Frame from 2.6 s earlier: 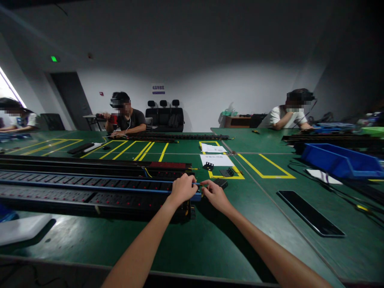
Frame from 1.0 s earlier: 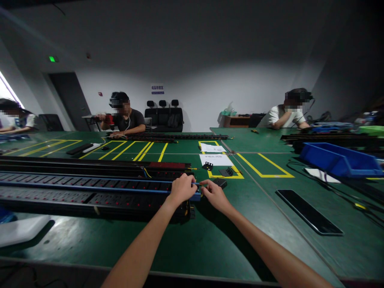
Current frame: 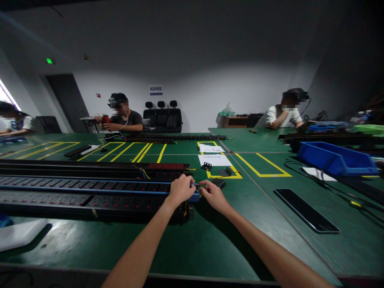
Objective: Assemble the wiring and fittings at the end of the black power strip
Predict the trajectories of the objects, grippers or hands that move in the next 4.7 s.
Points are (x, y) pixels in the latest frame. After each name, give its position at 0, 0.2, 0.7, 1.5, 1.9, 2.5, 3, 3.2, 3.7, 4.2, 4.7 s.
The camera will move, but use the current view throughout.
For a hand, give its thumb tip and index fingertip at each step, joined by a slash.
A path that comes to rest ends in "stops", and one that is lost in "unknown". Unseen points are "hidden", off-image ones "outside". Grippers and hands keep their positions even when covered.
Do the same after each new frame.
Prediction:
small flat black plastic cover: (218, 183) (218, 183) (218, 183) (218, 183) (218, 183) (218, 183) (219, 181) (219, 181) (218, 176) (220, 171) (227, 173)
right hand: (201, 188)/(198, 186) (201, 188)/(198, 186) (201, 188)/(199, 186) (201, 188)/(199, 186) (202, 187)/(199, 184) (230, 175)/(227, 171) (218, 179)/(224, 182) (218, 180)/(221, 181) (217, 177)/(217, 178) (220, 170)/(222, 175) (227, 175)/(227, 177)

